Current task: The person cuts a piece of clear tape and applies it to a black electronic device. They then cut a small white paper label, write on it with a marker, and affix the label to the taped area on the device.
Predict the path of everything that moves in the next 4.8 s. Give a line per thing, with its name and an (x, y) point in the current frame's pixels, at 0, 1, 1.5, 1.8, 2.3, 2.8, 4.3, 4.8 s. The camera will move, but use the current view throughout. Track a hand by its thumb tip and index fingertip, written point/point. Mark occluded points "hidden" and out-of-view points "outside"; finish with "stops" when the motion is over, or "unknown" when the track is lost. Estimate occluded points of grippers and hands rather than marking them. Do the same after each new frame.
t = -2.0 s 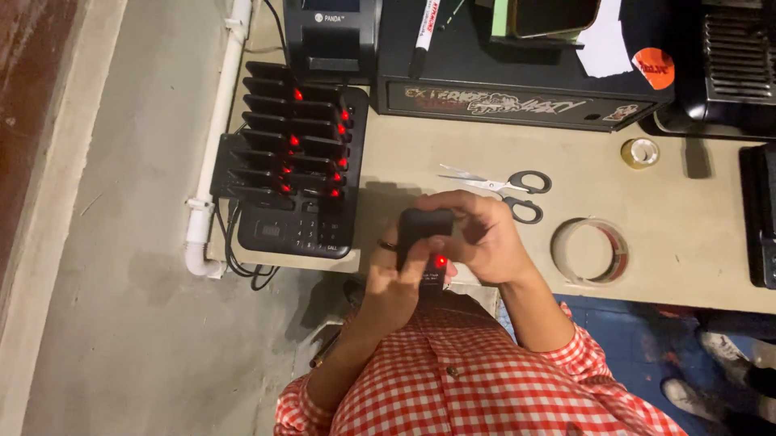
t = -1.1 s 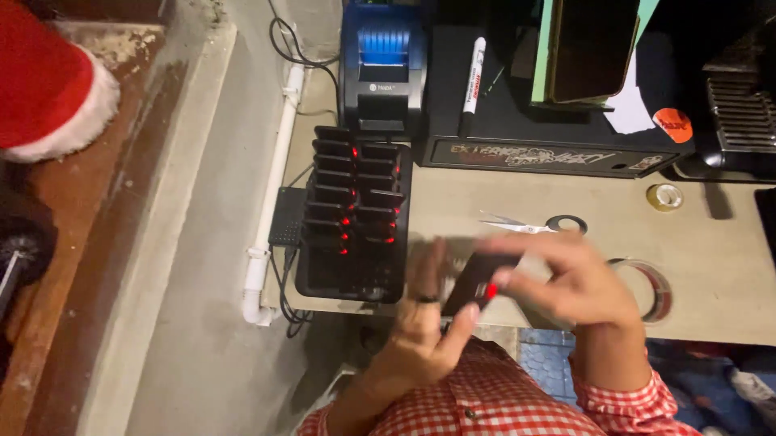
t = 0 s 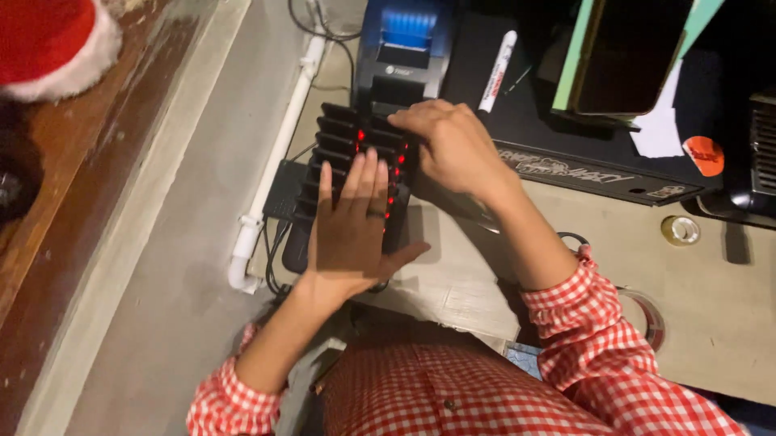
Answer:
black pager with red light: (368, 219) (368, 219) (368, 219) (368, 219) (370, 217) (523, 196) (563, 286) (544, 273)
small taped number label: hidden hidden hidden hidden hidden (503, 207) (575, 301) (554, 288)
left hand: (429, 246)/(382, 164) (255, 242)/(234, 207) (278, 238)/(261, 213) (301, 246)/(269, 221) (296, 245)/(269, 219) (301, 221)/(316, 200) (564, 307)/(581, 271) (549, 293)/(555, 252)
right hand: (426, 141)/(391, 122) (307, 184)/(364, 108) (296, 175)/(348, 108) (352, 144)/(366, 104) (351, 223)/(364, 215) (559, 186)/(571, 168) (602, 295)/(600, 303) (565, 299)/(574, 298)

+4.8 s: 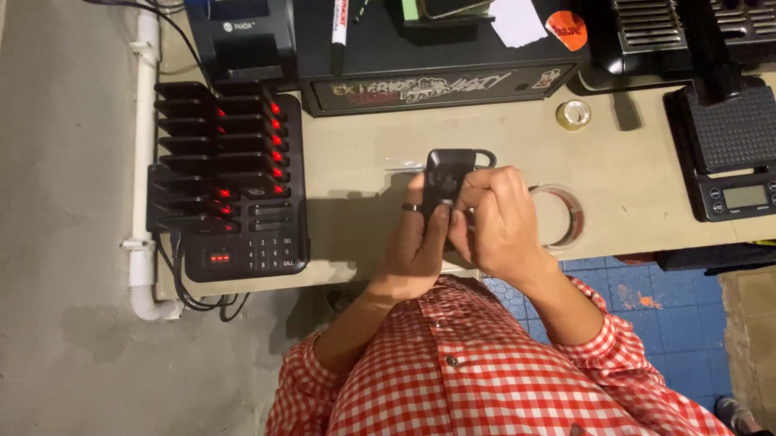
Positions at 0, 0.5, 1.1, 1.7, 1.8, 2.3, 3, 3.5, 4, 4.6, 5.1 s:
black pager with red light: (446, 194) (435, 196) (444, 208) (405, 204) (408, 206) (405, 221) (412, 218) (407, 222) (383, 215) stops
small taped number label: (447, 203) (439, 199) (442, 218) (482, 204) (476, 202) hidden hidden (436, 212) (429, 211) (429, 224) (423, 244)
left hand: (443, 210)/(440, 168) (411, 199)/(440, 169) (417, 196)/(447, 179) (368, 187)/(411, 181) (388, 192)/(415, 191) (352, 206)/(412, 198) (378, 209)/(413, 195) (409, 257)/(419, 227) (373, 218)/(381, 215) (414, 240)/(409, 227) (417, 242)/(421, 239)
right hand: (456, 210)/(466, 207) (436, 202)/(445, 171) (457, 234)/(447, 228) (503, 206)/(501, 209) (491, 201)/(492, 200) (412, 228)/(405, 203) (411, 218)/(413, 214) (440, 206)/(449, 191) (433, 212)/(435, 193) (426, 225)/(441, 217) (420, 246)/(426, 238)

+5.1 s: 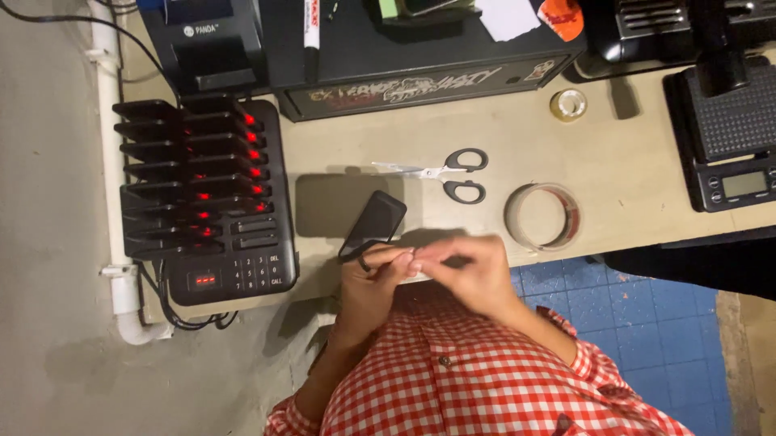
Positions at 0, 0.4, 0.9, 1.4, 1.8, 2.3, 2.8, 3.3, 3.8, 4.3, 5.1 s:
small taped number label: (415, 258) hidden hidden hidden (316, 156) stops
black-handled scissors: (436, 172) (436, 172) (436, 172) (438, 170) (498, 192) (698, 204) (642, 178) (572, 152) (621, 180) (564, 243) (597, 263)
white sheet of paper: (508, 17) (508, 17) (508, 17) (508, 17) (508, 17) (494, 42) (550, 188) (443, 196) (509, 219) (517, 192) (581, 247)
left hand: (408, 257)/(412, 253) (442, 241)/(452, 257) (409, 190)/(407, 215) (334, 167)/(314, 132) (451, 122)/(454, 114) (484, 58)/(495, 72) (541, 243)/(549, 229) (454, 219)/(440, 225) (504, 240)/(476, 263) (491, 190)/(477, 179) (559, 233)/(547, 233)
right hand: (411, 263)/(417, 255) (461, 249)/(455, 244) (508, 237)/(510, 194) (481, 192)/(475, 173) (541, 218)/(540, 195) (668, 239)/(659, 218) (561, 204)/(585, 198) (592, 202)/(511, 173) (531, 214)/(555, 198) (574, 308)/(529, 275) (599, 324)/(564, 300)

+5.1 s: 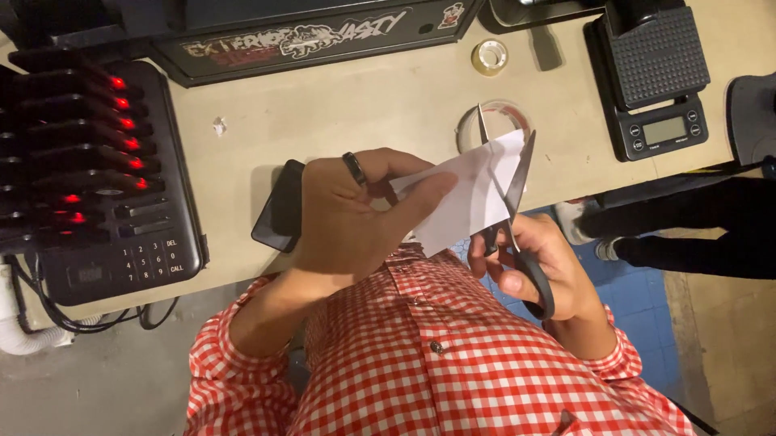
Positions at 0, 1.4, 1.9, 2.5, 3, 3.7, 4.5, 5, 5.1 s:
black-handled scissors: (509, 216) (485, 196) (492, 190) (461, 222) (459, 231) (453, 215) (448, 207) stops
white sheet of paper: (467, 191) (440, 171) (446, 159) (434, 134) (432, 141) (428, 147) (422, 140) stops
left hand: (446, 179)/(440, 182) (424, 161)/(426, 167) (445, 200)/(410, 119) (409, 153)/(391, 147) (395, 136)/(392, 130) (400, 141)/(397, 132) (398, 134)/(393, 128) (396, 135)/(385, 126) (394, 134)/(385, 127)
right hand: (502, 277)/(477, 258) (484, 255)/(482, 250) (484, 248)/(476, 244) (462, 298)/(431, 257) (479, 288)/(452, 268) (469, 269)/(454, 258) (460, 263)/(459, 258) (461, 264)/(470, 259) (460, 265)/(469, 259)

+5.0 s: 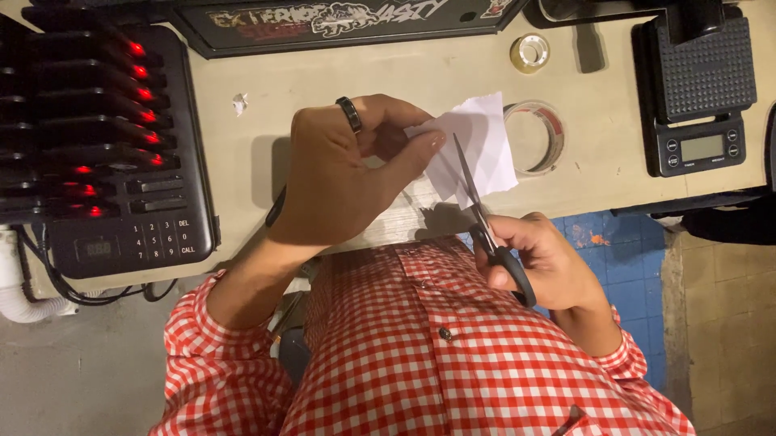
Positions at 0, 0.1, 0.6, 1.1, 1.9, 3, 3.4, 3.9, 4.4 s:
black-handled scissors: (479, 214) (479, 214) (479, 215) (609, 219) (621, 198) (611, 168) (600, 136) (555, 114) outside
white sheet of paper: (469, 149) (469, 149) (467, 151) (466, 133) (480, 176) (449, 128) (440, 113) stops
tiny white paper label: hidden hidden hidden hidden (548, 203) (539, 186) (524, 159) hidden hidden
left hand: (440, 139)/(428, 127) (437, 137)/(428, 129) (438, 141)/(427, 135) (418, 142)/(409, 143) (463, 192)/(441, 180) outside (529, 145)/(487, 124) (407, 181)/(408, 174) (372, 221)/(363, 239)
right hand: (490, 280)/(495, 271) (489, 281)/(494, 271) (487, 281)/(496, 276) (521, 258)/(558, 240) (495, 204)/(533, 202) (521, 191)/(551, 188) (510, 162)/(535, 152) (516, 141)/(525, 92) outside

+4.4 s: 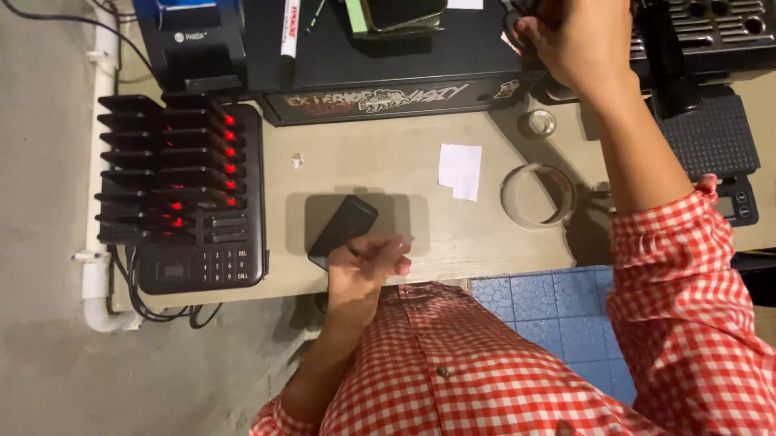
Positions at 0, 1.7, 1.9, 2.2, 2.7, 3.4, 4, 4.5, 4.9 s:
white marker with red lettering: (290, 27) hidden hidden (485, 50) (527, 234) (505, 223) (467, 198) (469, 214) (510, 196)
black marker cap: (286, 71) hidden hidden (451, 118) (452, 241) hidden hidden hidden hidden
left hand: (399, 254)/(391, 270) (393, 208)/(401, 204) (414, 209)/(408, 207) (435, 236)/(416, 214) (461, 257)/(443, 230) (432, 259)/(421, 264) (447, 242)/(428, 239) (436, 233)/(417, 226) (438, 232)/(419, 227)

